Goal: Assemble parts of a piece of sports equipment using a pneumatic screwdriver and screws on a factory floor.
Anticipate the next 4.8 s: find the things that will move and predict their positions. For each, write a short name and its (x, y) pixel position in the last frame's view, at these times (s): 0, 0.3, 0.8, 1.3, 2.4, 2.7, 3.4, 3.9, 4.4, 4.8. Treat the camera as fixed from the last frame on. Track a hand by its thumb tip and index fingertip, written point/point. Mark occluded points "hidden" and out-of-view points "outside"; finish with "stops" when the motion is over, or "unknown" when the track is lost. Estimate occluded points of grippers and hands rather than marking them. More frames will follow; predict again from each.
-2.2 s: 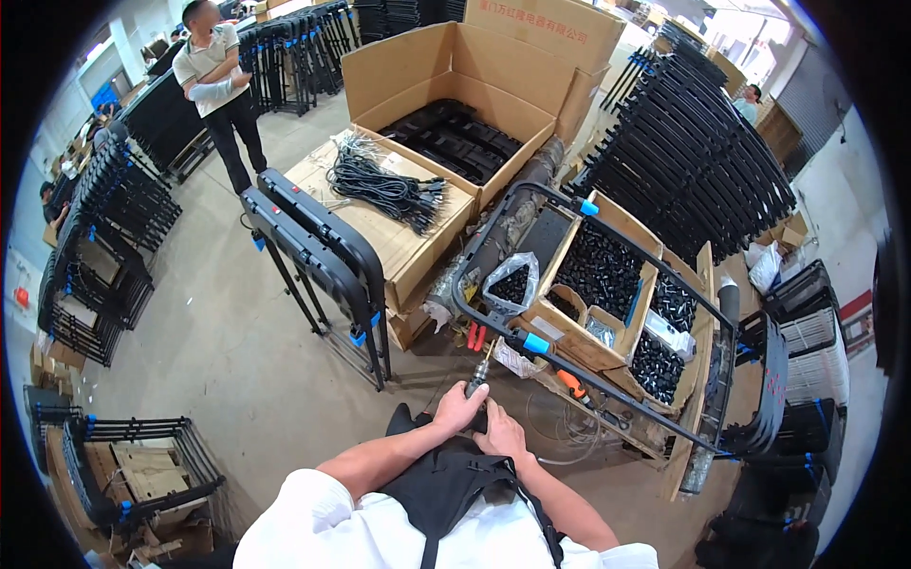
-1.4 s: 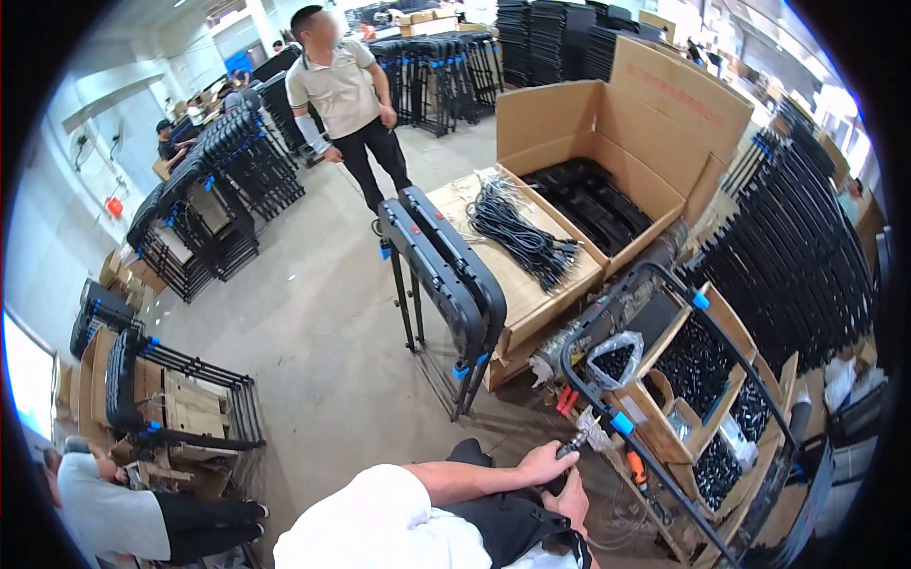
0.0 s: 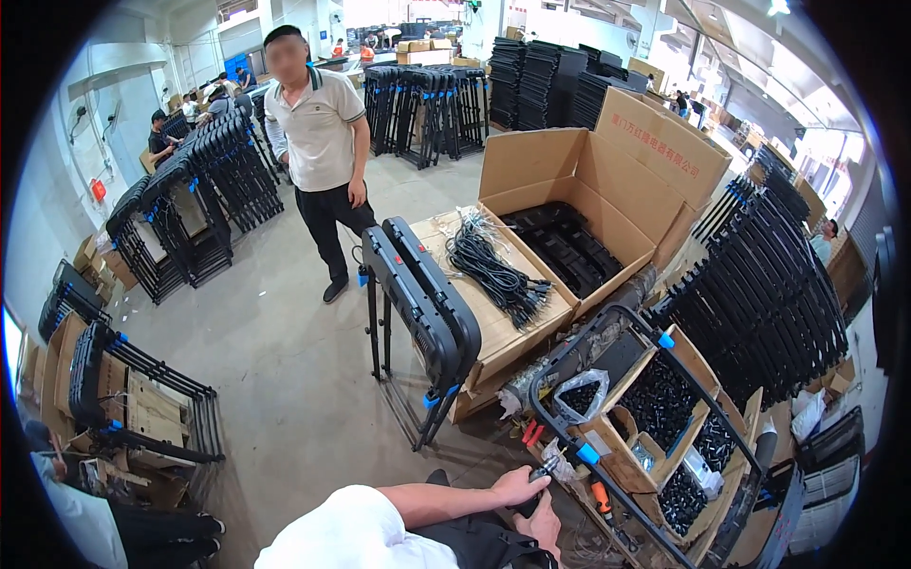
pneumatic screwdriver: (539, 475) (542, 471) (543, 470) (540, 474) (537, 494) (539, 494) (549, 487) (556, 476) (556, 477) (551, 483)
left hand: (549, 478)/(529, 479) (552, 476)/(532, 475) (555, 474)/(535, 474) (550, 478)/(530, 480) (545, 498)/(525, 499) (549, 496)/(531, 498) (561, 493)/(542, 493) (566, 485)/(547, 484) (566, 481)/(544, 479) (560, 488)/(540, 487)
right hand: (513, 515)/(547, 488) (520, 514)/(554, 484) (521, 513)/(542, 490) (517, 516)/(537, 496) (511, 534)/(540, 510) (518, 532)/(547, 509) (523, 527)/(559, 501) (535, 520)/(569, 488) (534, 516)/(552, 493) (531, 525)/(548, 504)

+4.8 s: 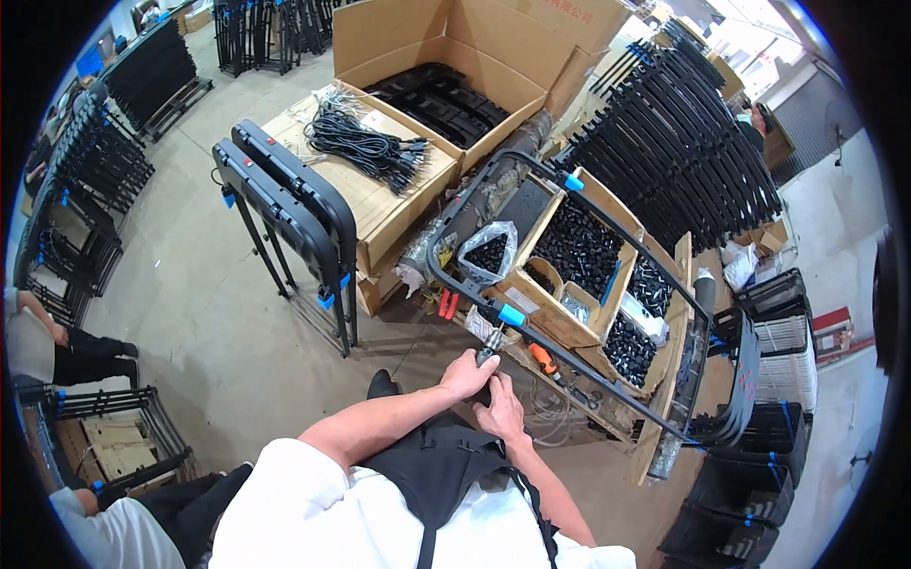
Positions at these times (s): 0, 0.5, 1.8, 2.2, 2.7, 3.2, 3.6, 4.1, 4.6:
pneumatic screwdriver: (485, 356) (482, 364) (607, 417) (621, 424) stops
black round-headed screw foot: hidden hidden hidden hidden (649, 331) (703, 309) stops
black round-headed screw foot: hidden hidden hidden hidden hidden (658, 394) (665, 423) (677, 441) (675, 443)
left hand: (496, 359)/(476, 362) (490, 370)/(472, 372) (607, 357)/(607, 351) (601, 364)/(599, 355) (649, 332)/(642, 332) (703, 309)/(700, 305) (698, 314)/(701, 313) stops
right hand: (477, 406)/(488, 379) (471, 415)/(485, 388) (593, 425)/(608, 420) (615, 440)/(609, 436) (618, 368)/(617, 368) (658, 394)/(655, 391) (663, 424)/(665, 419) (674, 445)/(681, 442) (672, 445)/(678, 442)

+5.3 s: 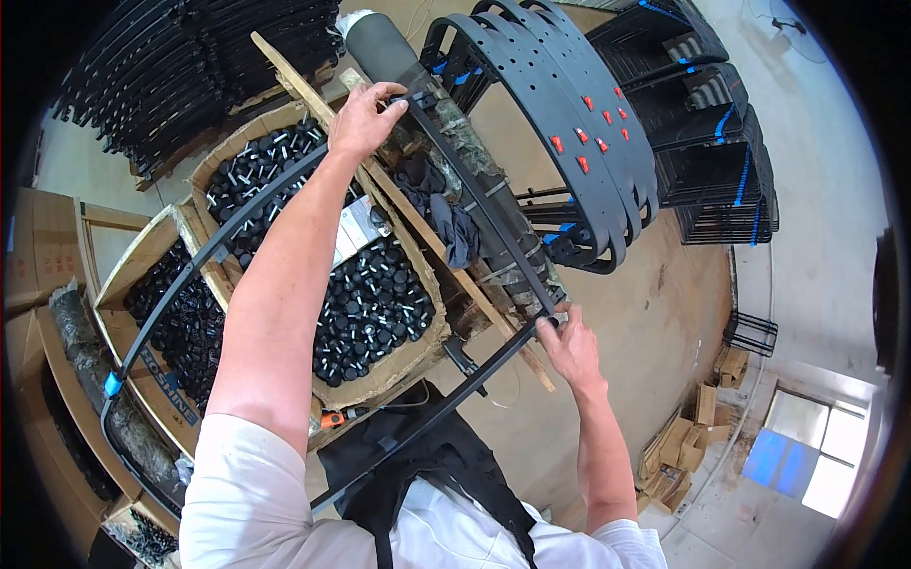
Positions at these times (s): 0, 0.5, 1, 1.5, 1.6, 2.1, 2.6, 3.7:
left hand: (401, 103)/(401, 91) (404, 103)/(403, 91) (402, 103)/(403, 89) (406, 105)/(408, 91) (404, 104)/(408, 88) (420, 113)/(393, 68) (361, 73)/(324, 66) (314, 471)/(314, 471)
right hand: (551, 322)/(564, 313) (551, 327)/(570, 329) (553, 344)/(571, 336) (564, 345)/(572, 339) (563, 347)/(571, 340) (543, 325)/(560, 326) (544, 312)/(556, 330) (409, 101)/(408, 90)

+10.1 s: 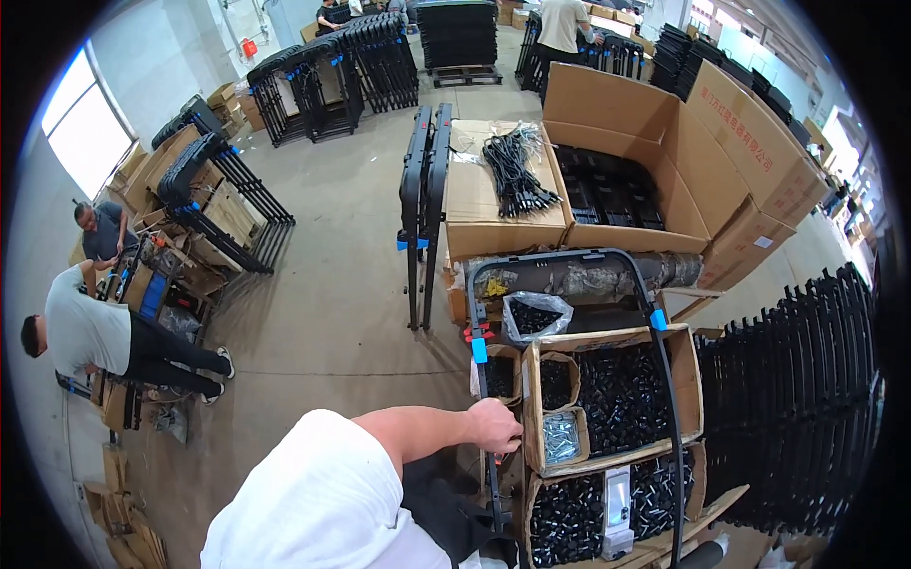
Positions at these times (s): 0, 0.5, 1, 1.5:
left hand: (515, 443)/(501, 436) (514, 448)/(501, 439) (470, 298)/(465, 292) (492, 304)/(488, 313)
right hand: (683, 568)/outside (664, 563)/outside outside outside

